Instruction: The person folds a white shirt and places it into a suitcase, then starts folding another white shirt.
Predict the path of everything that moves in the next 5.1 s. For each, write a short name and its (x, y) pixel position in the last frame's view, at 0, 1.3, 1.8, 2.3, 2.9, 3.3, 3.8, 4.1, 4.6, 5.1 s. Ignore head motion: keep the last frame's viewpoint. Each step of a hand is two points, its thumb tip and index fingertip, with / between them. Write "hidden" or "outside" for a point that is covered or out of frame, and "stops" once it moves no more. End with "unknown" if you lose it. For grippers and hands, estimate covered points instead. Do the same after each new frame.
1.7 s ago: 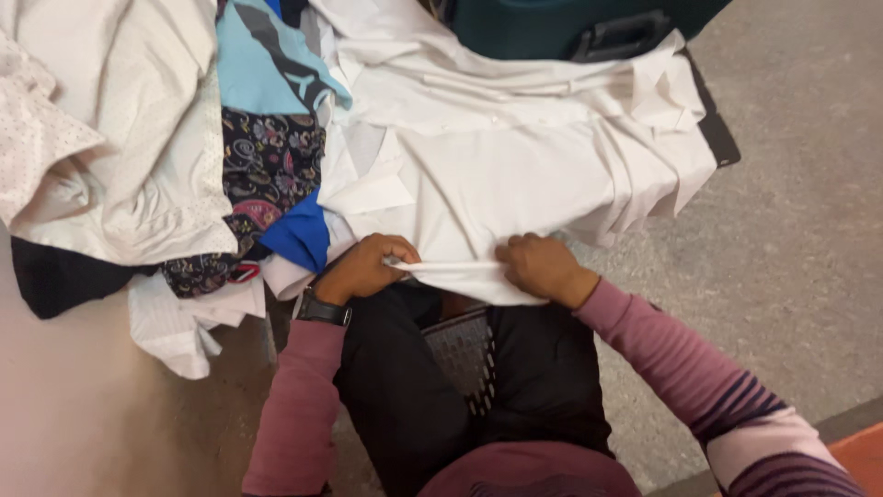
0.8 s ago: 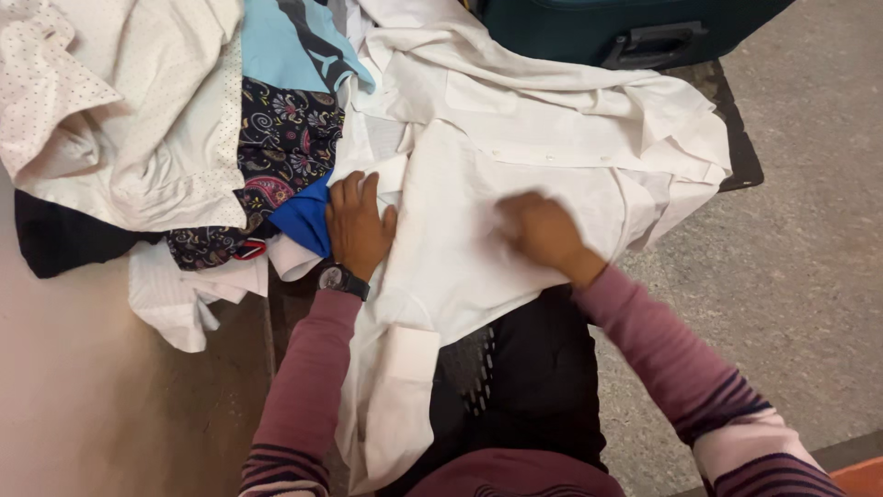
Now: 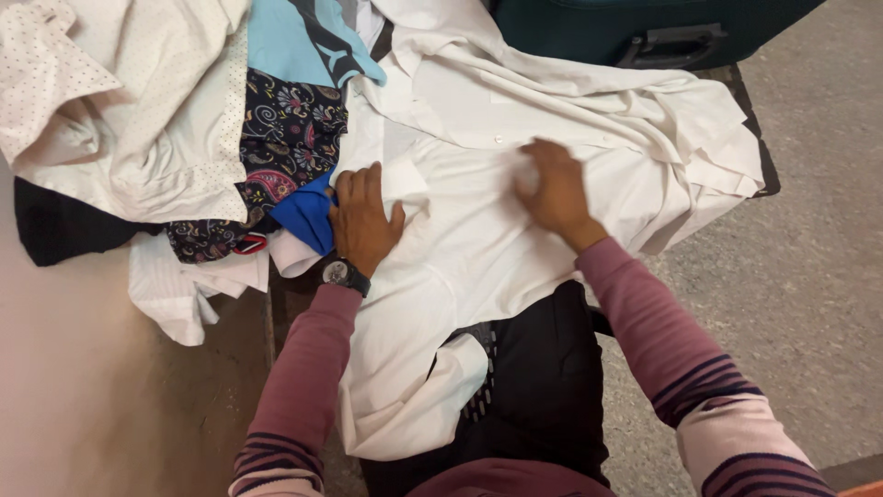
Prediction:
plain white button-up shirt: (504, 173) (511, 182) (519, 182) (522, 190) (522, 189) (521, 179) (520, 184) (525, 184) (539, 190) (549, 193)
left hand: (398, 205)/(376, 160) (391, 194)/(391, 170) (413, 191)/(402, 182) (400, 173)/(401, 175) (379, 162)/(387, 183) (383, 174)/(394, 162) (397, 177)/(391, 169) (399, 170)/(393, 166) (390, 149)/(384, 149) (420, 181)/(414, 178)
right hand: (520, 182)/(527, 150) (492, 206)/(500, 194) (495, 207)/(492, 193) (495, 212)/(491, 199) (498, 206)/(495, 195) (495, 205)/(492, 195) (423, 135)/(437, 135) (416, 115)/(425, 113) (446, 87)/(436, 67) (422, 167)/(436, 156)

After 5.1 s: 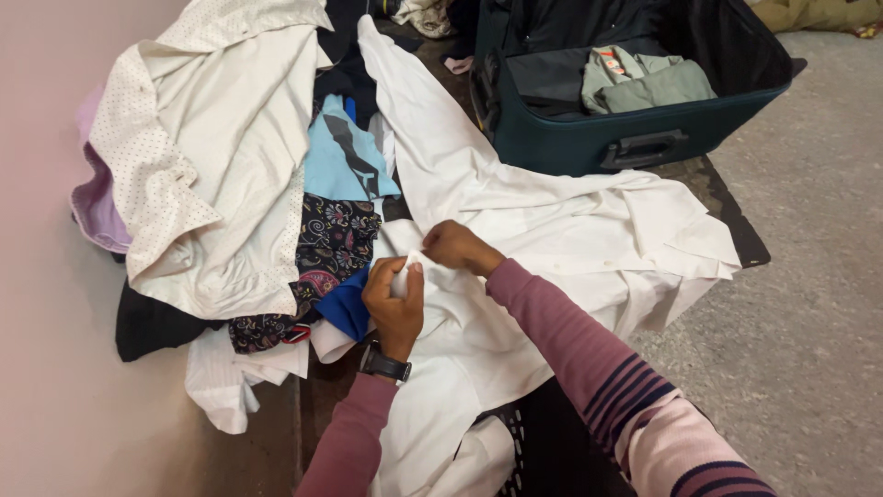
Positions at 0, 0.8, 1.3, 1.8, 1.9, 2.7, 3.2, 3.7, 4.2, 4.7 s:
plain white button-up shirt: (531, 262) (520, 257) (505, 255) (505, 248) (503, 249) (506, 248) (505, 248) (495, 250) stops
left hand: (416, 264)/(411, 262) (402, 260)/(398, 258) (377, 252)/(399, 267) (388, 273)/(378, 267) (397, 272)/(388, 267) (446, 293)/(438, 281) (441, 285)/(424, 295) (433, 275)/(428, 275) (432, 280)/(429, 268) (435, 296)/(441, 283)
right hand: (420, 252)/(432, 242) (419, 232)/(407, 211) (516, 247)/(517, 230) (567, 215)/(582, 186) (555, 217)/(565, 188) (450, 291)/(443, 270) (457, 281)/(448, 270) (454, 278)/(449, 268) (445, 266)/(447, 266) (454, 261)/(459, 261)

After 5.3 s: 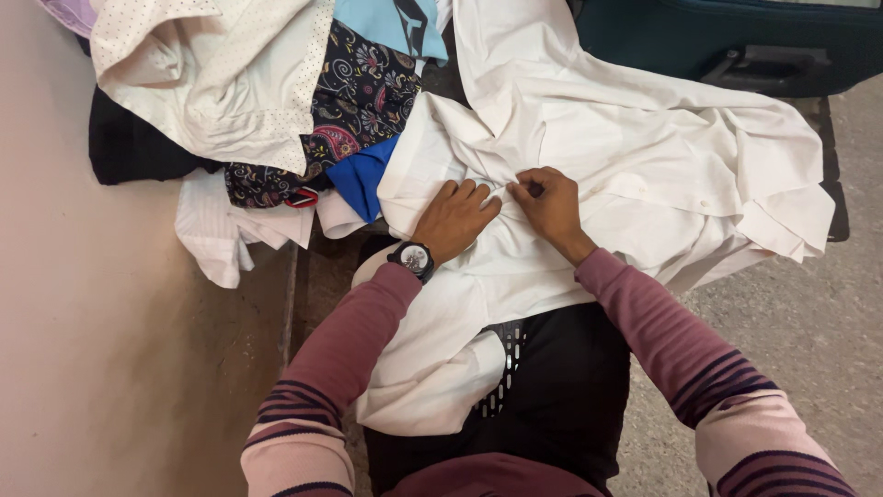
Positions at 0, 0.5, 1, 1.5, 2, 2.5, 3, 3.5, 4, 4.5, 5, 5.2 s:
left hand: (477, 215)/(493, 202) (485, 224)/(492, 199) (494, 195)/(489, 189) (495, 198)/(490, 198) (492, 199)/(495, 190) (476, 189)/(481, 185) (464, 193)/(469, 190) (521, 213)/(509, 197) (508, 199)/(498, 196) stops
right hand: (511, 186)/(518, 180) (508, 192)/(515, 186) (502, 194)/(503, 193) (500, 200)/(503, 200) (507, 191)/(507, 191) (542, 187)/(542, 181) (521, 197)/(529, 183) (527, 185)/(516, 188) (521, 180)/(521, 197) (515, 182)/(518, 198) (516, 190)/(515, 196) (516, 193)/(514, 199)

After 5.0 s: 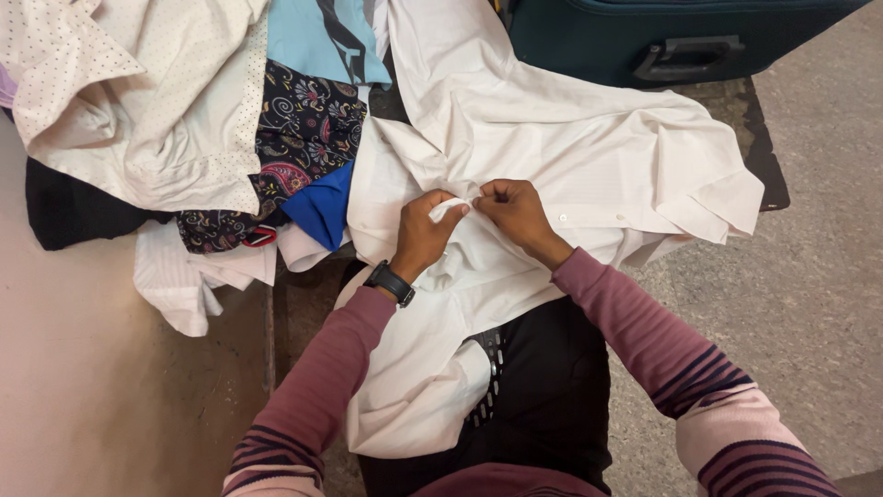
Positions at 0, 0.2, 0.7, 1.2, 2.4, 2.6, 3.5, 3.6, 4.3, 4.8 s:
left hand: (466, 206)/(460, 207) (464, 205)/(458, 206) (458, 207)/(458, 203) (474, 220)/(467, 210) (460, 213)/(460, 217) (462, 212)/(459, 218) (436, 199)/(444, 204) (430, 200)/(446, 200) (469, 210)/(457, 209) (479, 205)/(467, 210)
right hand: (476, 200)/(476, 205) (476, 202)/(475, 208) (471, 207)/(467, 211) (488, 178)/(482, 179) (475, 202)/(479, 199) (477, 199)/(481, 202) (509, 163)/(512, 160) (498, 180)/(512, 178) (489, 191)/(489, 195) (486, 191)/(484, 199)

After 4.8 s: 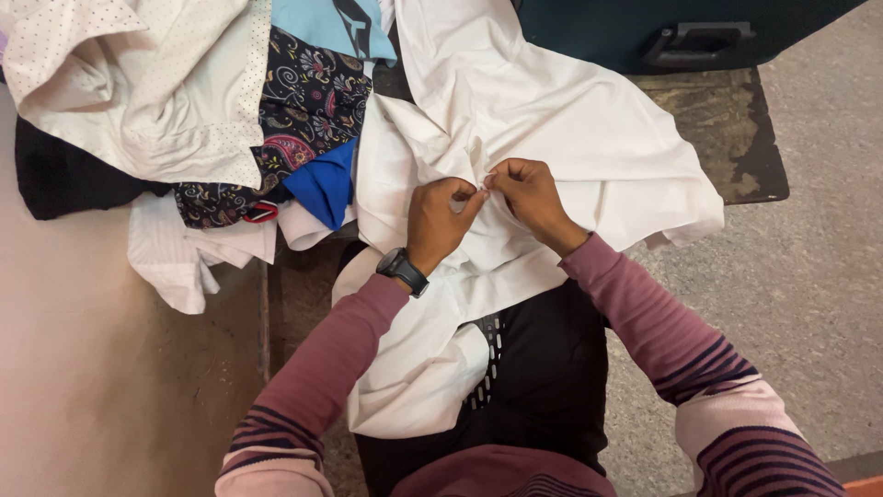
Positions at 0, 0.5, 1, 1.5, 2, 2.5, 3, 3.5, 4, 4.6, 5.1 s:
left hand: (486, 191)/(473, 195) (474, 191)/(466, 195) (478, 193)/(473, 196) (431, 165)/(427, 169) (420, 167)/(408, 165) (475, 189)/(464, 192) (475, 190)/(469, 190) (473, 193)/(470, 192) (470, 193)/(463, 194) (459, 182)/(455, 177) (413, 164)/(412, 164)
right hand: (492, 177)/(490, 186) (487, 186)/(486, 193) (486, 185)/(486, 196) (535, 143)/(540, 133) (485, 188)/(490, 186) (486, 175)/(485, 185) (485, 179)/(484, 189) (484, 181)/(484, 194) (480, 186)/(480, 194) (518, 153)/(515, 161) (494, 183)/(500, 179)

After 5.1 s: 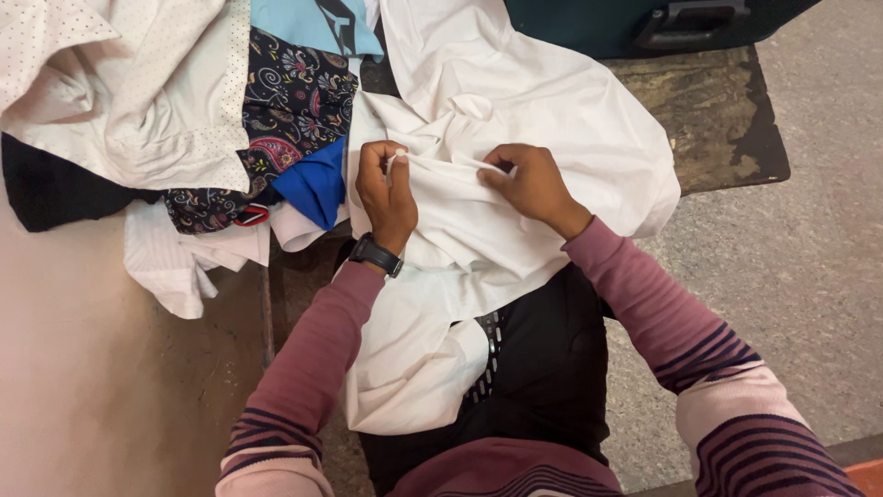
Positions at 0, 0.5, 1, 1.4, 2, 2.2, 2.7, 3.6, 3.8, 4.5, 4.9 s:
left hand: (399, 158)/(399, 158) (461, 196)/(450, 162) (478, 208)/(481, 199) (395, 180)/(377, 142) (395, 179)/(380, 162) (393, 177)/(378, 162) (392, 176)/(377, 160) (397, 157)/(384, 145) (434, 176)/(415, 174) (425, 181)/(444, 177) (454, 181)/(440, 160)
right hand: (483, 173)/(489, 169) (521, 122)/(512, 140) (488, 211)/(481, 147) (532, 167)/(535, 143) (641, 107)/(673, 94) (562, 126)/(600, 82) (424, 375)/(382, 380) (449, 238)/(443, 222) (430, 295)/(438, 299) (487, 163)/(474, 158) (481, 171)/(477, 165)

